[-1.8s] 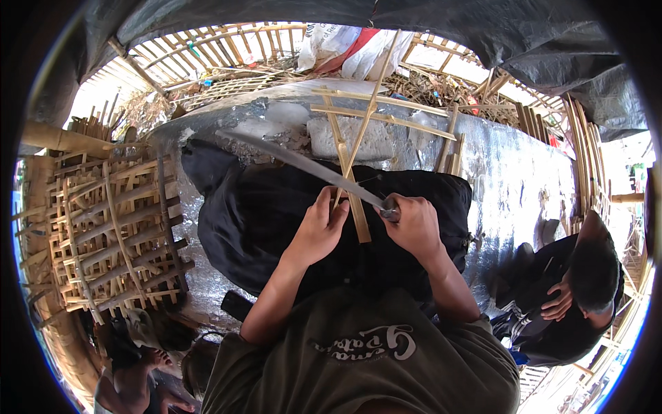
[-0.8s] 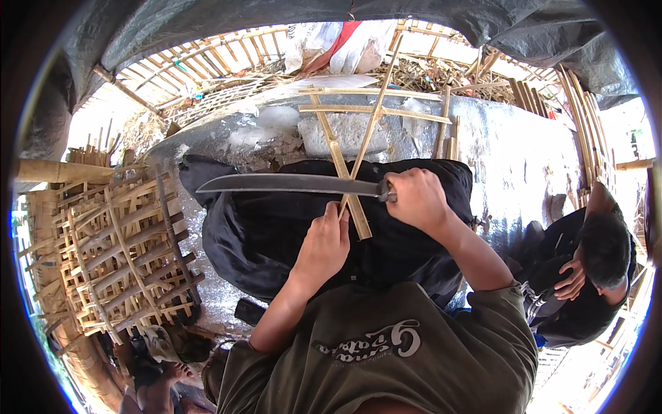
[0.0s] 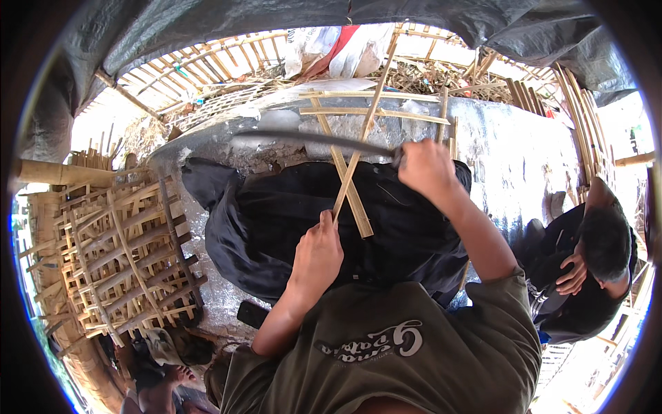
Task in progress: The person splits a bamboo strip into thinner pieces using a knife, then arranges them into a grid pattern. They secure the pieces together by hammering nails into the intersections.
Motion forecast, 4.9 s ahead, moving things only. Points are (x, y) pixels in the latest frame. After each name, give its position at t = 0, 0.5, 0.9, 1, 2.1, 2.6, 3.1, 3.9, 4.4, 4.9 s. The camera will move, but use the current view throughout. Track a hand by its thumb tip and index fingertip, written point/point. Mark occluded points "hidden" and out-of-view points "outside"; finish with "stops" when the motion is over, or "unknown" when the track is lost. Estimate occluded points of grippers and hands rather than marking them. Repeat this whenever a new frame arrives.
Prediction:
long machete knife: (326, 141) (329, 137) (324, 117) (330, 113) (321, 162) (375, 42) (346, 90) (343, 65) (286, 170) (301, 133)
bamboo strip with node: (366, 126) (364, 125) (333, 146) (333, 145) (357, 130) (217, 24) (214, 72) (284, 91) (353, 94) (368, 107)
long thin bamboo strip: (378, 113) (378, 113) (378, 113) (378, 113) (378, 113) (370, 95) (382, 105) (386, 101) stops
left hand: (334, 226)/(333, 222) (337, 222)/(338, 218) (329, 208)/(331, 198) (326, 203)/(328, 198) (339, 207)/(327, 211) (247, 51)/(250, 50) (240, 92)/(241, 94) (284, 166)/(299, 178) (340, 188)/(338, 193) (353, 204)/(351, 210)
right hand: (406, 162)/(408, 156) (406, 158)/(408, 155) (397, 167)/(407, 168) (398, 170)/(409, 172) (386, 193)/(395, 192) (389, 85)/(400, 87) (379, 118)/(390, 115) (390, 120)/(398, 118) (376, 180)/(376, 167) (395, 162)/(393, 153)

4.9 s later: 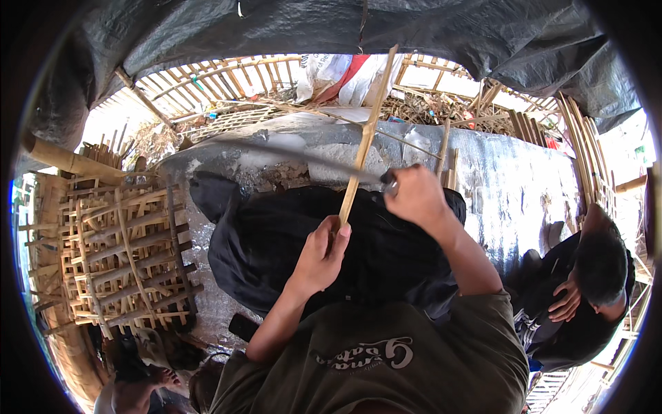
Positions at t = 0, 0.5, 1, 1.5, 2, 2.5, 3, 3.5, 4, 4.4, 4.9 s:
long machete knife: (305, 157) (323, 137) (303, 155) (438, 69) (302, 153) (333, 120) (461, 82) (358, 92) (394, 80) (451, 50) (425, 85)
bamboo strip with node: (367, 137) (372, 151) (366, 136) (348, 134) (366, 137) (376, 139) (357, 137) (348, 147) (361, 161) (327, 160) (337, 158)
left hand: (348, 227)/(346, 233) (354, 237)/(343, 239) (347, 226)/(336, 223) (333, 236)/(328, 240) (352, 228)/(341, 223) (353, 223)/(343, 213) (338, 233)/(340, 228) (337, 228)/(338, 227) (347, 243)/(342, 239) (323, 243)/(324, 242) (330, 242)/(328, 240)
right hand: (392, 190)/(390, 182) (401, 171)/(401, 166) (392, 173)/(389, 162) (452, 117)/(457, 123) (390, 182)/(390, 172) (408, 145)/(411, 128) (458, 107)/(465, 112) (391, 162)/(400, 166) (374, 153)/(379, 160) (417, 101)/(420, 107) (411, 123)/(415, 129)

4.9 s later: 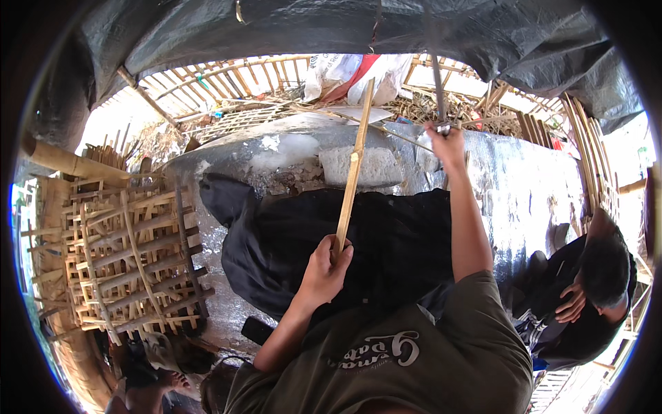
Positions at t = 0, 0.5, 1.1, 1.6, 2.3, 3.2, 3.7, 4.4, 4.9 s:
long machete knife: (439, 88) (394, 88) (403, 90) (481, 61) (390, 147) (351, 128) (374, 122) (336, 146) (343, 151)
bamboo strip with node: (356, 164) (368, 166) (372, 170) (343, 158) (358, 156) (388, 155) (367, 146) (386, 167) (389, 174)
left hand: (350, 248)/(347, 245) (361, 249)/(355, 246) (363, 249)/(363, 249) (338, 241)/(342, 241) (352, 232)/(357, 236) (361, 249)/(364, 252) (356, 238)/(358, 236) (364, 261)/(365, 252) (368, 261)/(368, 250)
right hand: (424, 127)/(429, 132) (378, 151)/(385, 158) (380, 159)/(387, 166) (451, 108)/(455, 110) (390, 169)/(402, 176) (418, 179)/(418, 175) (419, 182)/(426, 184) (408, 195)/(412, 193) (412, 195)/(413, 189)

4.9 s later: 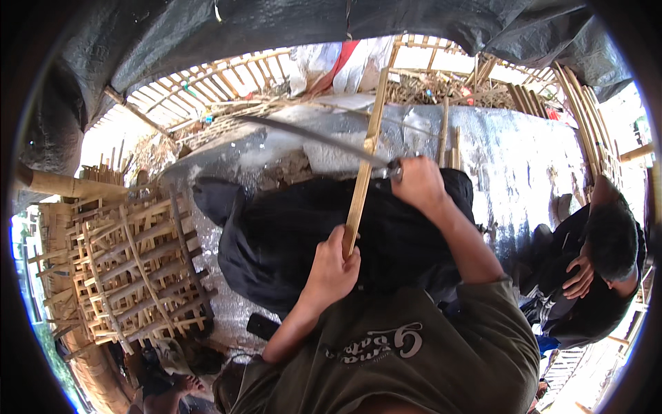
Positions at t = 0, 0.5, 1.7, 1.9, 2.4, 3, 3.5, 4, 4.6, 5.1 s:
long machete knife: (323, 140) (316, 140) (295, 172) (372, 93) (423, 70) (443, 94) (420, 92) (292, 171) (320, 129) (343, 90)
bamboo strip with node: (367, 157) (363, 151) (367, 154) (370, 154) (373, 152) (381, 181) (365, 194) (351, 183) (341, 189) (342, 193)
left hand: (355, 247)/(354, 236) (352, 248)/(353, 238) (346, 253)/(350, 241) (344, 260)/(347, 248) (340, 252)/(335, 236) (343, 269)/(333, 257) (358, 215)/(360, 223) (346, 208)/(350, 216) (333, 218)/(338, 228) (331, 223)/(336, 234)
right hand: (398, 176)/(399, 170) (398, 182)/(399, 179) (394, 188)/(390, 182) (416, 158)/(417, 156) (405, 132)/(404, 131) (410, 133)/(408, 136) (395, 143)/(397, 150) (377, 196)/(380, 192) (401, 159)/(401, 152) (404, 146)/(405, 138)

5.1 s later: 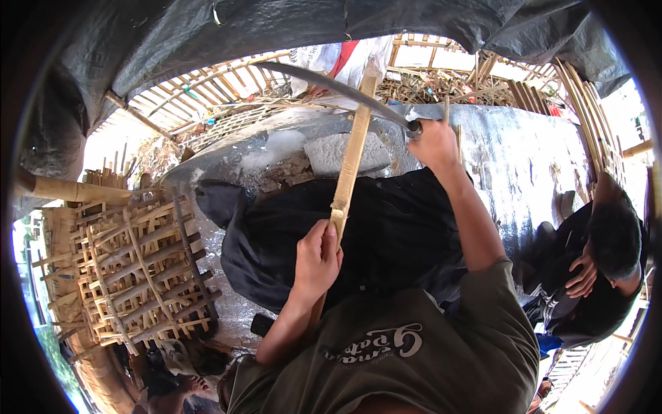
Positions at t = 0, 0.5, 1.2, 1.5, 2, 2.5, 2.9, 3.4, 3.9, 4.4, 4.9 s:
long machete knife: (343, 91) (327, 106) (430, 53) (406, 70) (347, 81) (319, 119) (287, 208) (300, 200) (328, 167) (325, 185) (325, 173)
bamboo strip with node: (343, 195) (351, 198) (324, 197) (323, 196) (306, 200) (318, 200) (341, 194) (347, 183) (362, 170) (358, 170) (361, 182)
left hand: (333, 224)/(338, 235) (337, 229)/(340, 239) (312, 228)/(326, 239) (320, 225)/(328, 233) (308, 230)/(311, 234) (319, 234)/(320, 231) (333, 226)/(340, 236) (343, 211)/(343, 224) (356, 195)/(354, 208) (357, 198)/(357, 207) (354, 210)/(352, 217)
right hand: (406, 147)/(406, 138) (407, 148)/(405, 141) (444, 109)/(450, 110) (437, 116)/(442, 120) (417, 132)/(421, 126) (395, 168)/(402, 163) (366, 212)/(371, 206) (385, 192)/(385, 180) (414, 158)/(415, 146) (406, 171)/(404, 159) (407, 163)/(409, 157)

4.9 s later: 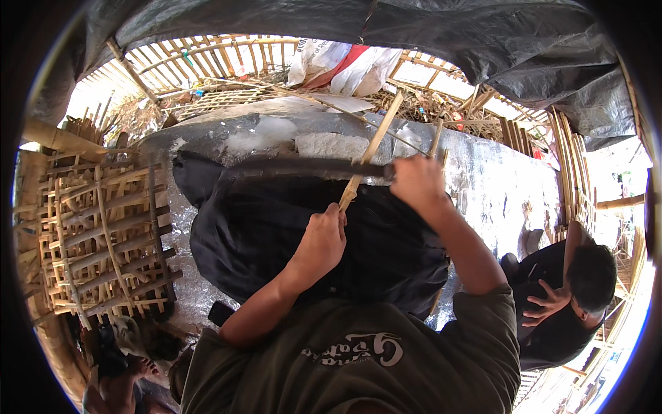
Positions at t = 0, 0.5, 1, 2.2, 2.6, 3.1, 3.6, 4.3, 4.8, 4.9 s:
long machete knife: (316, 168) (306, 166) (344, 107) (434, 89) (365, 121) (301, 169) (463, 91) (283, 190) (316, 178) (299, 193)
bamboo strip with node: (354, 184) (342, 183) (344, 182) (337, 193) (331, 181) (342, 183) (321, 193) (341, 200) (353, 206) (352, 203)
left hand: (342, 210)/(338, 217) (333, 212)/(328, 219) (328, 213)/(323, 219) (325, 220)/(323, 230) (324, 204)/(324, 213) (335, 201)/(331, 217) (316, 215)/(319, 220) (331, 226)/(329, 226) (338, 236)/(336, 235) (338, 232)/(336, 230)
right hand: (398, 174)/(401, 169) (387, 180)/(392, 176) (402, 158)/(403, 152) (456, 125)/(462, 124) (400, 154)/(409, 156) (386, 179)/(388, 173) (477, 142)/(485, 141) (366, 212)/(370, 209) (395, 203)/(396, 198) (386, 211)/(387, 204)

